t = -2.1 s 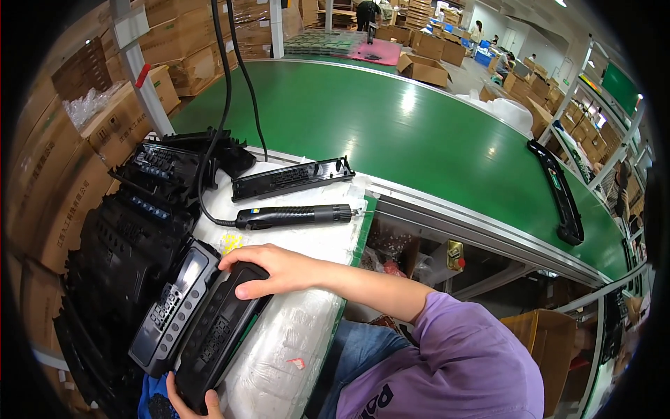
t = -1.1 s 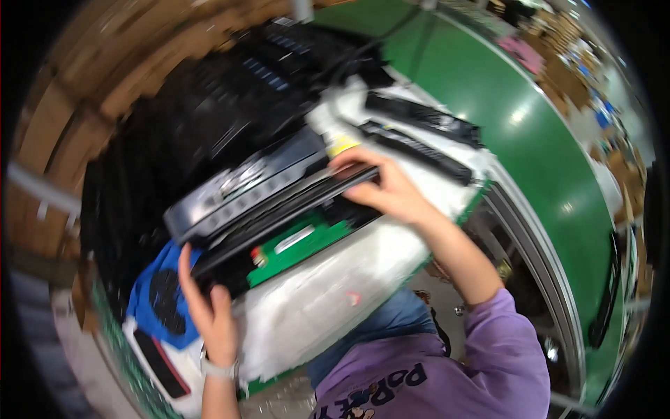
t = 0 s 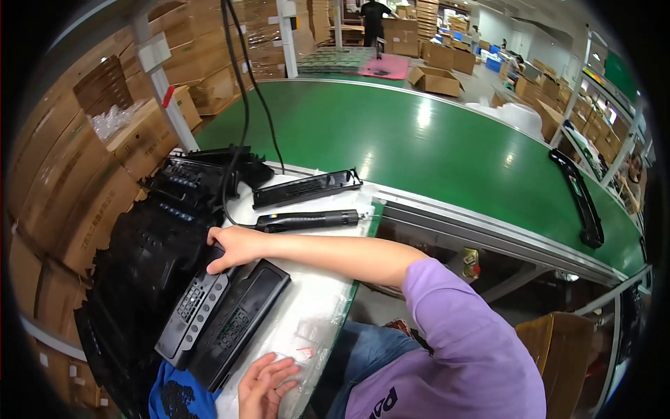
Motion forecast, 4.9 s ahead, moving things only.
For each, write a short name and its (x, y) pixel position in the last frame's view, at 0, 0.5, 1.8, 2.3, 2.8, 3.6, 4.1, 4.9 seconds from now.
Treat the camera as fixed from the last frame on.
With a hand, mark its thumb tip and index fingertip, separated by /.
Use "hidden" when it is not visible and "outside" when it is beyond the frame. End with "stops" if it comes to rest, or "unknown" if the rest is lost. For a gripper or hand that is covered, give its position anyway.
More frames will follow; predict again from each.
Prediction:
black control panel assembly: (237, 325) (237, 325) (249, 331) (258, 344) (251, 349) (238, 348) (329, 247) (474, 170)
black control panel assembly: (194, 306) (197, 303) (206, 307) (213, 311) (224, 294) (242, 325) (375, 238) (500, 170)
left hand: (267, 373)/(275, 356) (235, 355)/(258, 343) (238, 358)/(259, 348) (249, 362)/(275, 356) (247, 362)/(269, 351) (266, 349)/(271, 340) (367, 264)/(321, 246) (462, 179)/(439, 160)
right hand: (213, 271)/(214, 241) (217, 276)/(221, 239) (227, 308)/(221, 288) (246, 314)/(231, 297) (275, 278)/(254, 266) (279, 336)/(267, 322) (395, 256)/(357, 258) (493, 140)/(496, 132)

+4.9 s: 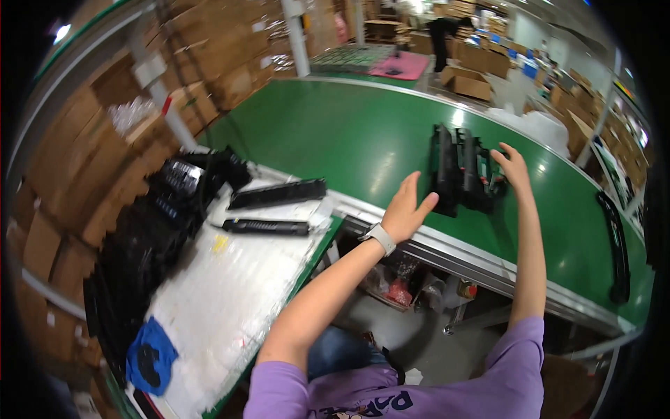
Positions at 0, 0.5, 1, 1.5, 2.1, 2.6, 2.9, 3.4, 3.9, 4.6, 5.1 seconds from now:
black plastic panel shell: hidden hidden (139, 235) (144, 204) (190, 306) (194, 272) (201, 277) (201, 298) (186, 281) stops
black plastic panel shell: hidden hidden hidden (142, 214) (205, 314) (222, 324) stops
black plastic panel shell: hidden hidden hidden hidden hidden hidden hidden hidden (142, 230) (146, 219) (204, 302)
left hand: (440, 198)/(421, 173) (241, 330)/(234, 315) (190, 351)/(187, 348) (196, 356)/(194, 353) (174, 342)/(143, 327) (161, 308)/(149, 299) (188, 316)/(178, 302) (191, 329)/(176, 316) (194, 335)/(179, 311) (224, 346)/(202, 317) (228, 343)/(214, 326)
right hand: (496, 153)/(503, 143) (277, 254)/(260, 231) (171, 240)/(142, 230) (172, 198)/(156, 191) (223, 285)/(216, 275) (222, 242)/(224, 233) (226, 259)/(220, 235) (220, 291)/(207, 273) (185, 251)/(172, 244) (180, 217)/(174, 214) (242, 271)/(232, 270)

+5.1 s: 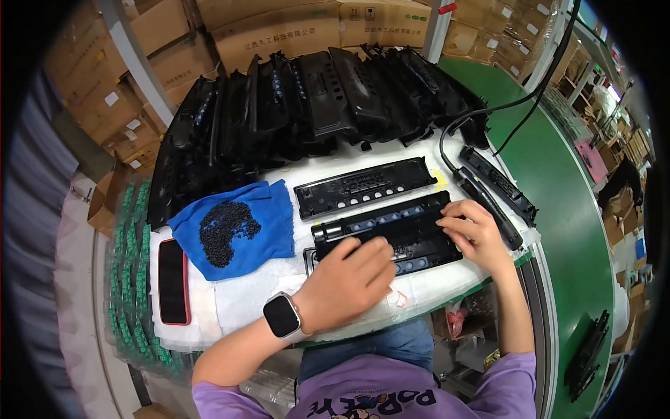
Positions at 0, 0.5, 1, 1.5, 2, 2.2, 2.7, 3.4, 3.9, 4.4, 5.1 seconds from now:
black plastic panel shell: (381, 225) (363, 216) stops
black plastic panel shell: hidden hidden hidden hidden hidden hidden hidden hidden hidden (361, 86) (426, 69)
left hand: (386, 294)/(392, 268) (357, 269)/(340, 228) (191, 275)/(158, 265) (194, 280)/(140, 255) (195, 280)/(144, 257) (195, 279)/(144, 257) (198, 280)/(152, 259) (252, 274)/(211, 236) (348, 246)/(337, 206) (337, 240)/(326, 209) (334, 241)/(327, 205)
right hand: (449, 231)/(445, 223) (413, 247)/(408, 228) (417, 249)/(407, 228) (419, 248)/(408, 227) (419, 248)/(408, 228) (419, 248)/(409, 228) (418, 249)/(409, 228) (416, 245)/(408, 228) (398, 196)/(394, 186) (380, 126)/(368, 95) (469, 104)/(464, 96)

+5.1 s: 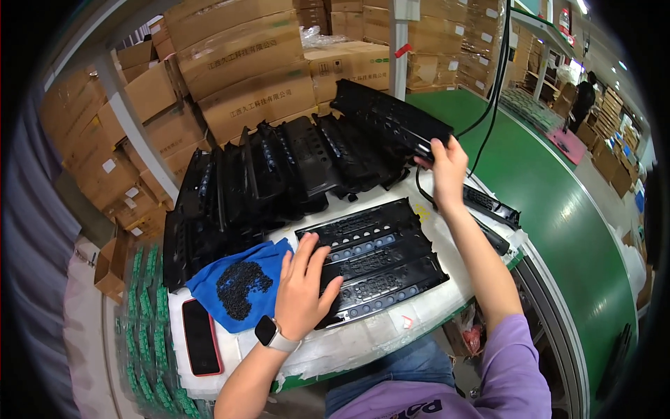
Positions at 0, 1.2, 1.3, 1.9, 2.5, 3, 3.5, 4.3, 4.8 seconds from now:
black plastic panel shell: (393, 117) (402, 311) (400, 312) (396, 307) (386, 311) (399, 307) (406, 306) (400, 309) (400, 309)
blue-gray button strip: hidden hidden hidden hidden (372, 287) (405, 321) (405, 321) (411, 319) (411, 319)
left hand: (339, 281)/(329, 251) (389, 350)/(383, 310) (387, 348)/(381, 309) (396, 338)/(386, 303) (356, 299)/(355, 275) (386, 341)/(389, 331) (392, 343)/(390, 330) (199, 395)/(181, 398) (185, 391)/(177, 395)
right hand: (435, 138)/(430, 132) (342, 137)/(342, 132) (341, 135)/(340, 130) (337, 135)/(340, 123) (399, 298)/(383, 283) (434, 327)/(431, 317) (429, 329)/(425, 317) (315, 377)/(308, 376) (294, 369)/(291, 367)

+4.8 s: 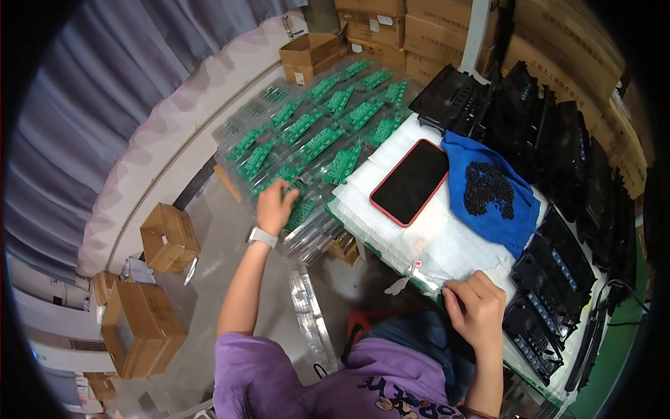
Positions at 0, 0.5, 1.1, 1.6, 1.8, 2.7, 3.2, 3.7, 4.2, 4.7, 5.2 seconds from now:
green circuit board: hidden hidden hidden (369, 188) (480, 269) (568, 274) (555, 273) (554, 275) (562, 271) stops
green circuit board: hidden hidden hidden (368, 190) (468, 271) (539, 271) (532, 255) (531, 229) (545, 234) (567, 243) (544, 308)
green circuit board: hidden hidden hidden (370, 194) (466, 277) (534, 267) (531, 253) (535, 228) (540, 233) (536, 220) (537, 233)
left hand: (293, 191)/(280, 186) (284, 178)/(272, 170) (258, 156)/(251, 156) (345, 198)/(360, 181) (463, 291)/(482, 287) (546, 267)/(541, 263) (545, 253)/(534, 257) (540, 218)/(536, 224) (556, 219)/(551, 209) (548, 210)/(548, 201) (546, 229)/(544, 220)
right hand: (449, 292)/(453, 290) (448, 289)/(453, 288) (440, 291)/(447, 290) (464, 306)/(475, 295) (497, 323)/(513, 300) (572, 297)/(579, 289) (561, 300)/(568, 293) (560, 302)/(566, 296) (550, 267)/(560, 230) (580, 252)/(575, 233) (549, 306)/(550, 292)

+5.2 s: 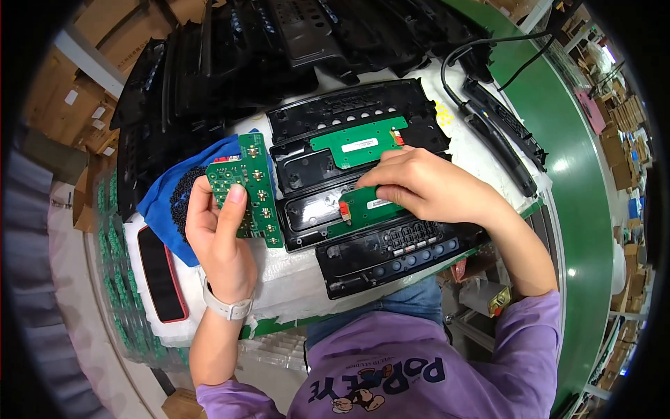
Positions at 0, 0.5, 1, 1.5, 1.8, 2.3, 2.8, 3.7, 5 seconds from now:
green circuit board: (247, 193) (257, 196) (341, 279) (419, 241) (417, 253) (414, 245) (423, 253) stops
left hand: (239, 188)/(233, 177) (251, 188)/(244, 180) (335, 270)/(312, 275) (357, 281)/(355, 227) (373, 290)/(390, 241) (370, 286)/(390, 257) (278, 230)/(273, 213) (187, 189)/(187, 187) (209, 191)/(209, 188)
right hand: (381, 198)/(363, 186) (388, 200)/(371, 166) (345, 278)/(299, 252) (425, 231)/(417, 218) (423, 252)/(416, 239) (424, 246)/(422, 219) (455, 196)/(462, 175) unknown

